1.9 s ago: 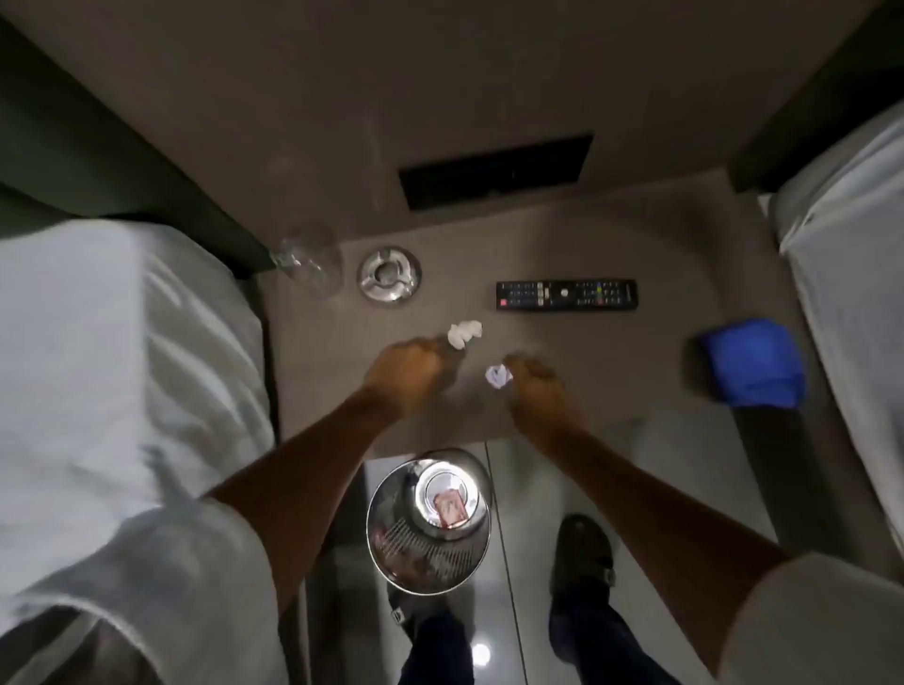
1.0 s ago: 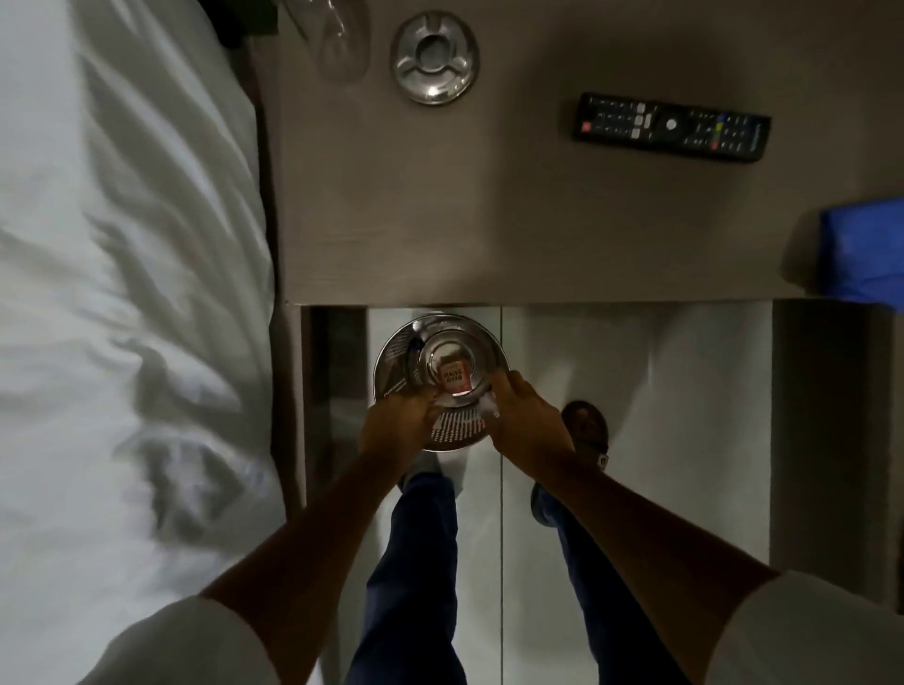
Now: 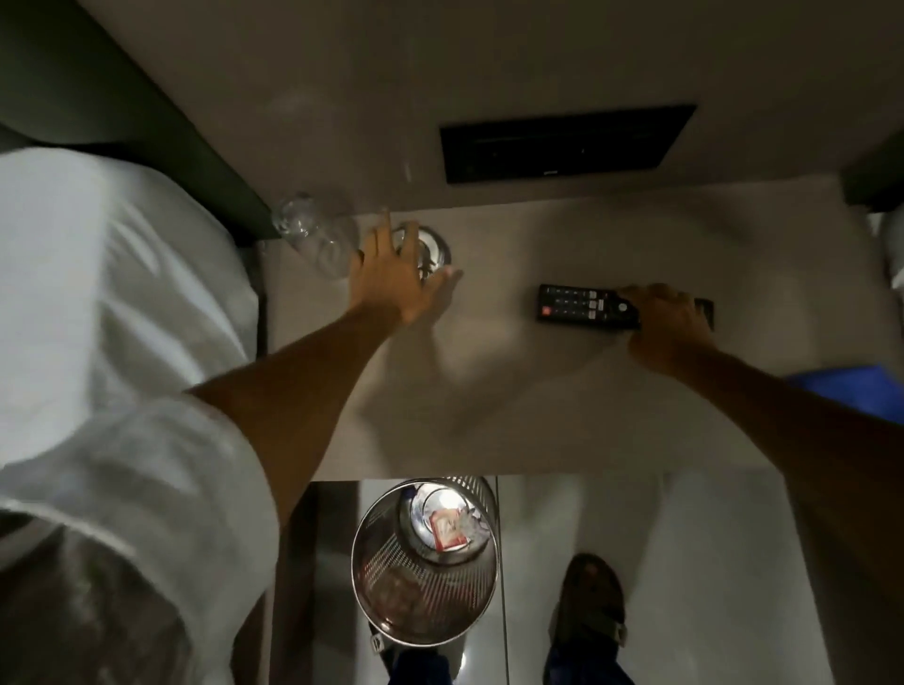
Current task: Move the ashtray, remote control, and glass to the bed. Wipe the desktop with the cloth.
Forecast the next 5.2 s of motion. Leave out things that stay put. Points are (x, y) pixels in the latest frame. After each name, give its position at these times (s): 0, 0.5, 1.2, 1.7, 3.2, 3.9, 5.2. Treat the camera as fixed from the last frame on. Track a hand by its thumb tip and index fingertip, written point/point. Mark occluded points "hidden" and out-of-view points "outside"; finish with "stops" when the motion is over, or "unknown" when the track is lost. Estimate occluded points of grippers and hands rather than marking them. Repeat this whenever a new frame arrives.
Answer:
round metal ashtray: (422, 254) (424, 351) (58, 456) outside outside outside hidden
black remote control: (624, 308) (550, 369) (96, 396) outside outside outside hidden
clear drinking glass: (314, 234) (314, 234) (314, 234) (314, 234) outside outside hidden
blue cloth: (855, 390) (855, 390) (855, 390) (855, 390) (855, 390) (855, 390) (658, 412)
left hand: (448, 269)/(412, 224) (448, 385)/(422, 334) (19, 525)/outside outside outside (182, 413)/(191, 348) (560, 406)/(544, 355)
right hand: (637, 345)/(626, 288) (570, 400)/(566, 354) (89, 459)/(121, 399) outside outside (300, 387)/(300, 337) (652, 445)/(655, 411)

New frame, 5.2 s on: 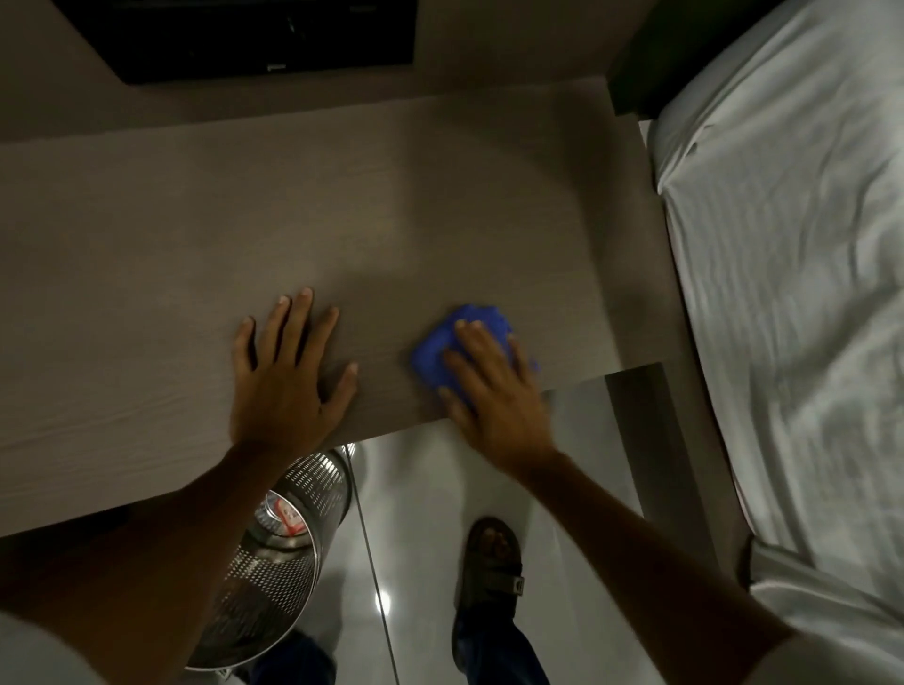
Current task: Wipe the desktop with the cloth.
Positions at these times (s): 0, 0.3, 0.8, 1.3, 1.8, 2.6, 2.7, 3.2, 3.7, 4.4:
blue cloth: (462, 349) (617, 268) (456, 288) (388, 240) (593, 143) (333, 223) (252, 235) outside (248, 160) outside
left hand: (349, 364)/(324, 308) (349, 364)/(325, 308) (349, 365)/(324, 309) (347, 366)/(324, 309) (349, 364)/(325, 307) (329, 362)/(314, 314) (223, 368)/(206, 321) (89, 421)/(40, 365) (86, 415)/(39, 361) (29, 428)/outside
right hand: (447, 388)/(450, 350) (587, 276)/(610, 251) (445, 337)/(451, 289) (382, 301)/(400, 252) (577, 158)/(611, 137) (362, 260)/(381, 206) (307, 263)/(326, 207) outside (292, 179)/(347, 152) outside

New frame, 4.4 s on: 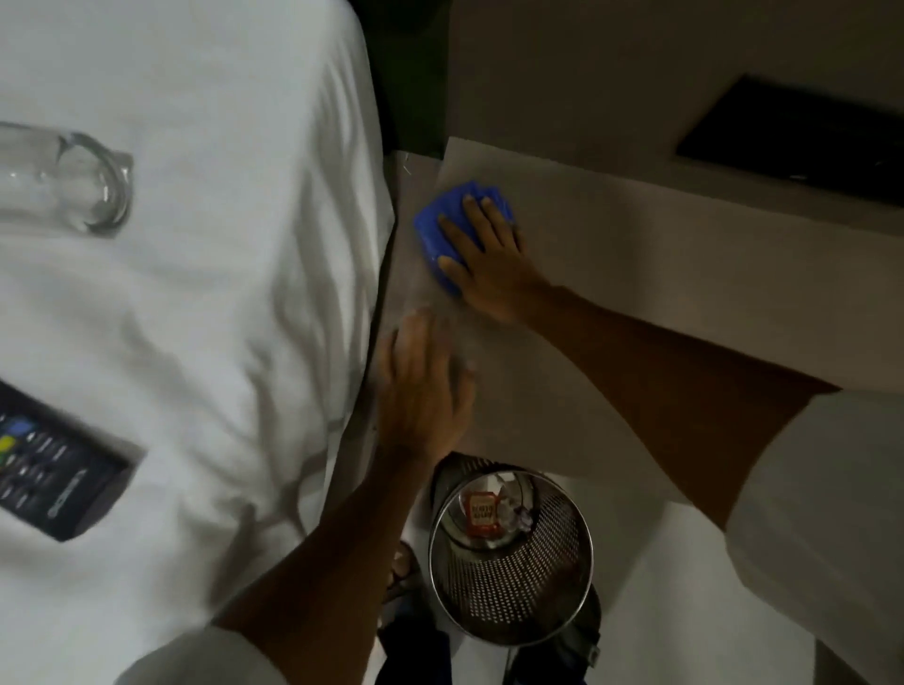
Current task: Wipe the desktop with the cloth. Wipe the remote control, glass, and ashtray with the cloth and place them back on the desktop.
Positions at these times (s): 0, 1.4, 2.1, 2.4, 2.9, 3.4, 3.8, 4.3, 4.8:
black remote control: (42, 466) (42, 466) (42, 466) outside (4, 464) (530, 518) (607, 362) (699, 373) (693, 373)
blue cloth: (463, 232) (572, 363) (550, 519) (522, 574) (461, 495) (559, 394) (708, 496) (869, 483) (815, 461)
left hand: (466, 369)/(437, 324) (514, 369)/(504, 368) (537, 510)/(515, 458) (90, 473)/outside (91, 511)/outside (399, 492)/(555, 464) (614, 366)/(615, 385) (702, 387)/(680, 381) (624, 366)/(618, 350)
right hand: (444, 256)/(444, 216) (567, 358)/(568, 330) (559, 527)/(537, 479) (519, 573)/(523, 506) (456, 513)/(462, 435) (588, 511)/(543, 390) (734, 591)/(692, 503) (895, 536)/(866, 470) (836, 522)/(829, 443)

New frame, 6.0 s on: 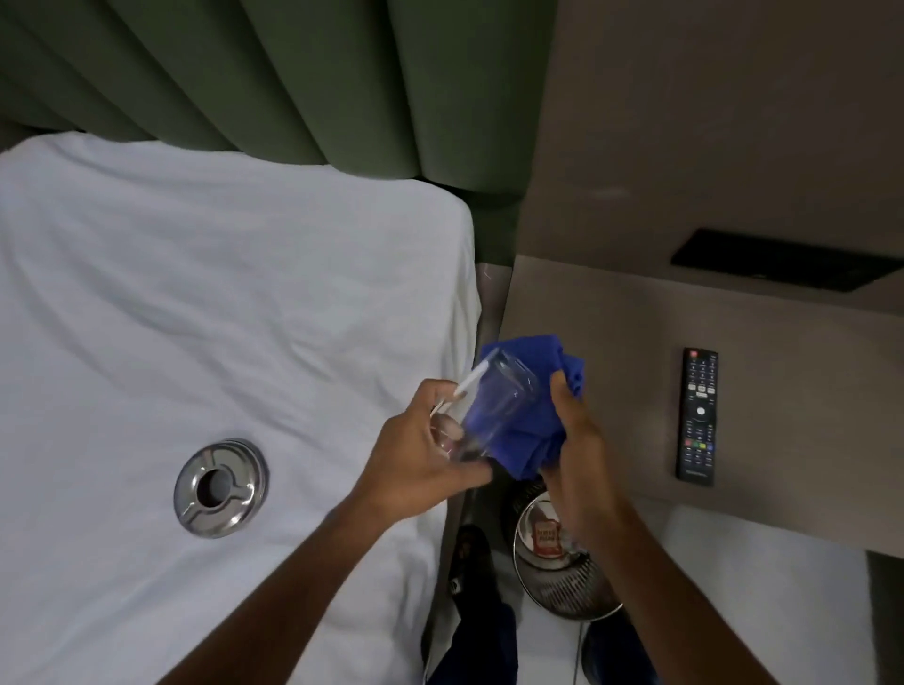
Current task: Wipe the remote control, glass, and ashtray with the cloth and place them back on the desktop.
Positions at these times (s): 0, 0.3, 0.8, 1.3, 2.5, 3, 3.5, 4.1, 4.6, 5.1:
round metal ashtray: (220, 487) (220, 487) (220, 487) (220, 487) (220, 487) (234, 483) (398, 475) (529, 390) (592, 367) (609, 308)
clear drinking glass: (483, 404) (510, 371) (602, 442) (612, 413) (553, 273) stops
blue cloth: (530, 400) (552, 397) (653, 416) (661, 454) (638, 423) (453, 468) (413, 413) (604, 387) (640, 411) (733, 480)
left hand: (495, 471)/(469, 400) (532, 448)/(501, 401) (603, 499)/(590, 411) (640, 415)/(606, 442) (514, 322)/(478, 279) (210, 467)/(198, 469) (361, 458)/(370, 431) (498, 406)/(506, 370) (573, 367)/(554, 341) (604, 323)/(587, 318)
right hand: (553, 374)/(524, 367) (530, 449)/(519, 396) (682, 392)/(656, 380) (663, 438)/(649, 422) (653, 411)/(653, 386) (448, 472)/(453, 437) (421, 463)/(400, 407) (599, 436)/(580, 389) (636, 454)/(642, 407) (738, 490)/(761, 467)

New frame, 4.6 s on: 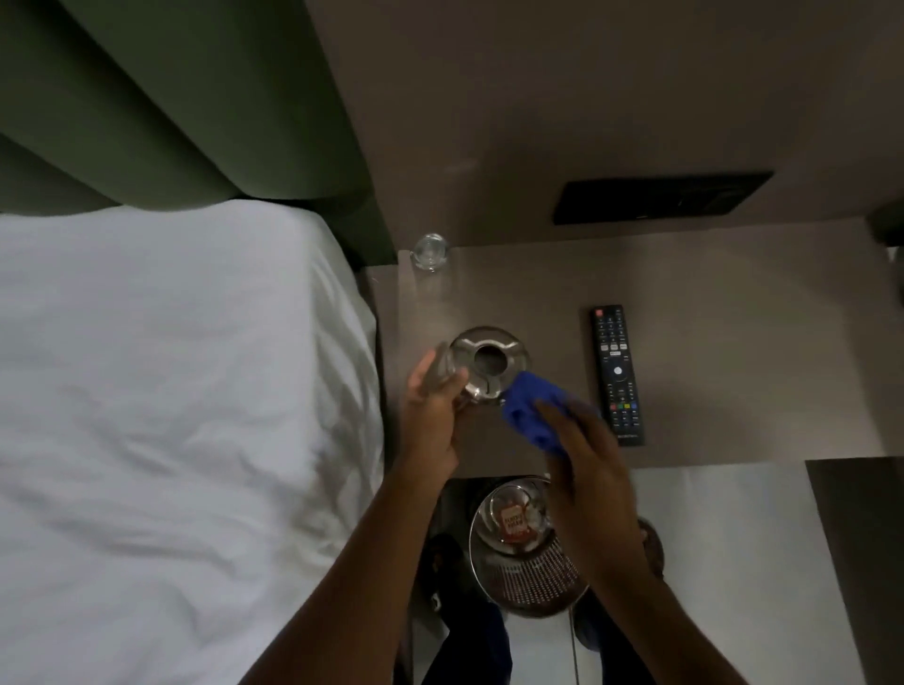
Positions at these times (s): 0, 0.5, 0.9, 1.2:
round metal ashtray: (487, 364) (505, 284) (528, 281) (528, 281)
blue cloth: (538, 410) (653, 448) (713, 419) (845, 430)
left hand: (464, 373)/(440, 347) (501, 304)/(485, 302) (678, 373)/(644, 358) (840, 432)/(823, 422)
right hand: (544, 460)/(538, 405) (660, 458)/(677, 427) (751, 416)/(753, 404) (880, 447)/(869, 431)

